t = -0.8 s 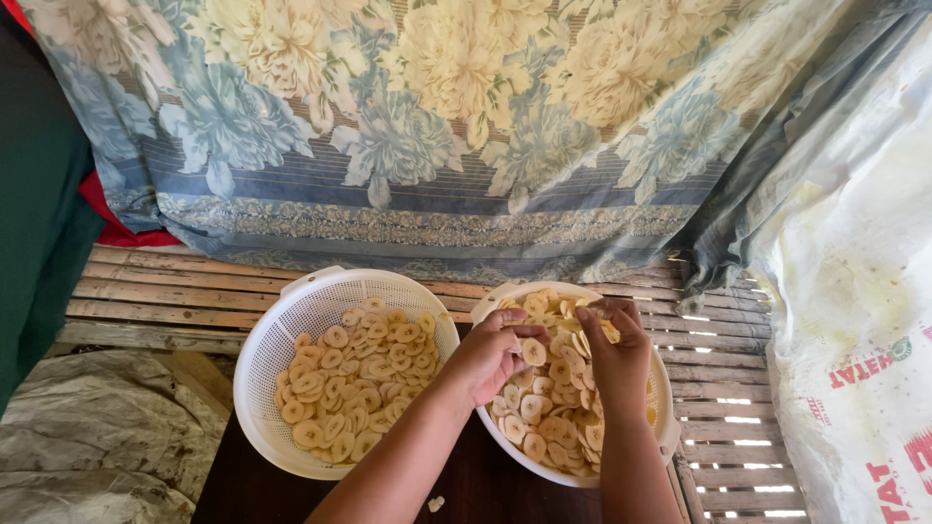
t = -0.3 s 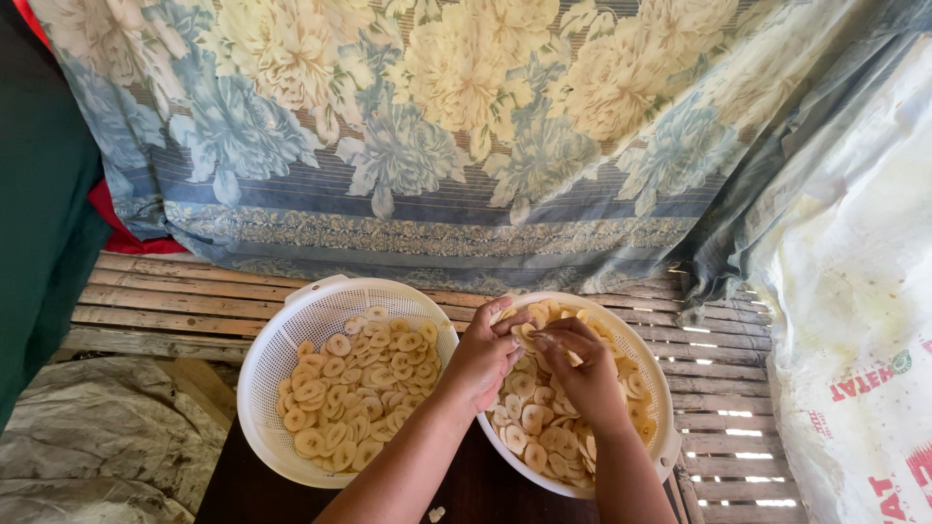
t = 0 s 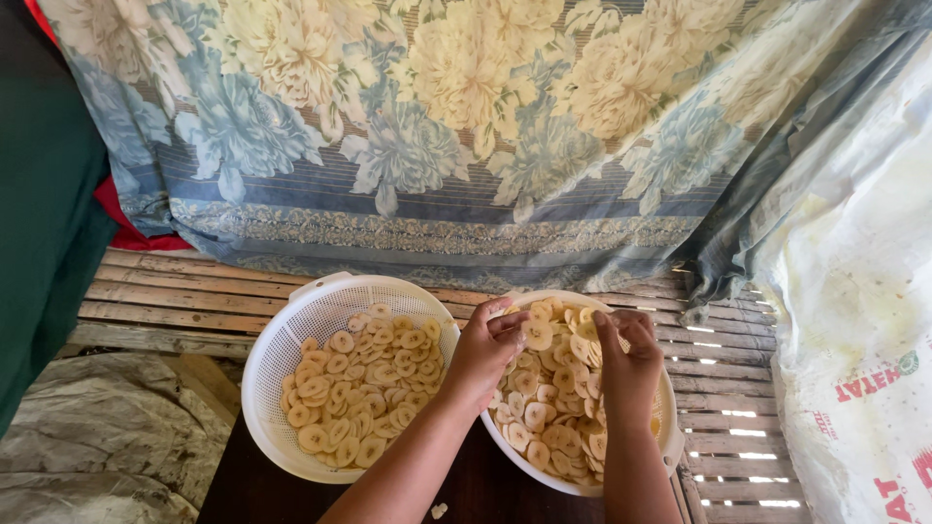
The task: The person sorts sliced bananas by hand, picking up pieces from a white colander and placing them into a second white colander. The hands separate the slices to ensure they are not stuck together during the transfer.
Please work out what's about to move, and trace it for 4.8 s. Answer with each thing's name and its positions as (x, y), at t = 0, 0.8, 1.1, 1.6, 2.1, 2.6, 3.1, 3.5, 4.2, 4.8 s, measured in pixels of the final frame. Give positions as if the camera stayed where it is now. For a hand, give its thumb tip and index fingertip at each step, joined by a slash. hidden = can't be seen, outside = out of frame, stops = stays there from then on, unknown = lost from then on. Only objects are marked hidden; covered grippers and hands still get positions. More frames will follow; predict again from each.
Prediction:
handful of banana slices: hidden hidden (354, 423) (423, 346) (526, 344) (513, 330) stops
left hand: (522, 335)/(512, 301) (374, 429)/(377, 397) (333, 454)/(362, 427) (427, 338)/(430, 330) (513, 328)/(526, 328) (501, 332)/(505, 308) (521, 337)/(511, 309) (523, 338)/(511, 311) (515, 338)/(502, 307) (504, 327)/(510, 311)
right hand: (596, 318)/(593, 319) (603, 317)/(595, 323) (601, 319)/(595, 319) (550, 338)/(545, 323) (563, 329)/(557, 321) (521, 359)/(523, 335) (551, 332)/(547, 321) (542, 339)/(541, 324) (539, 341)/(538, 328) (528, 348)/(524, 331)

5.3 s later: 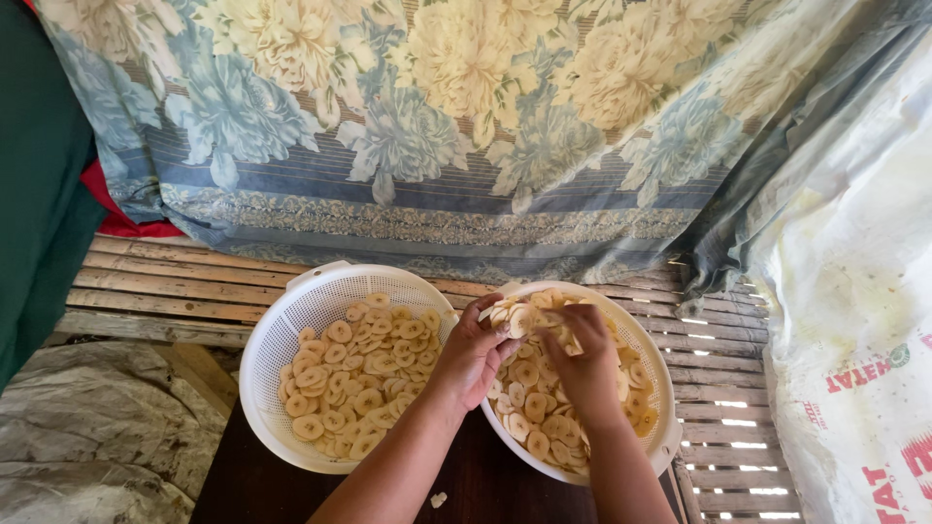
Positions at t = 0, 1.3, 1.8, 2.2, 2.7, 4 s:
left hand: (508, 325)/(504, 298) (510, 325)/(505, 306) (502, 318)/(512, 313) (511, 324)/(516, 317) (495, 321)/(507, 315) (512, 335)/(526, 322)
right hand: (539, 333)/(545, 314) (596, 310)/(594, 301) (549, 333)/(545, 320) (532, 336)/(536, 311) (593, 319)/(594, 312) (523, 353)/(527, 327)

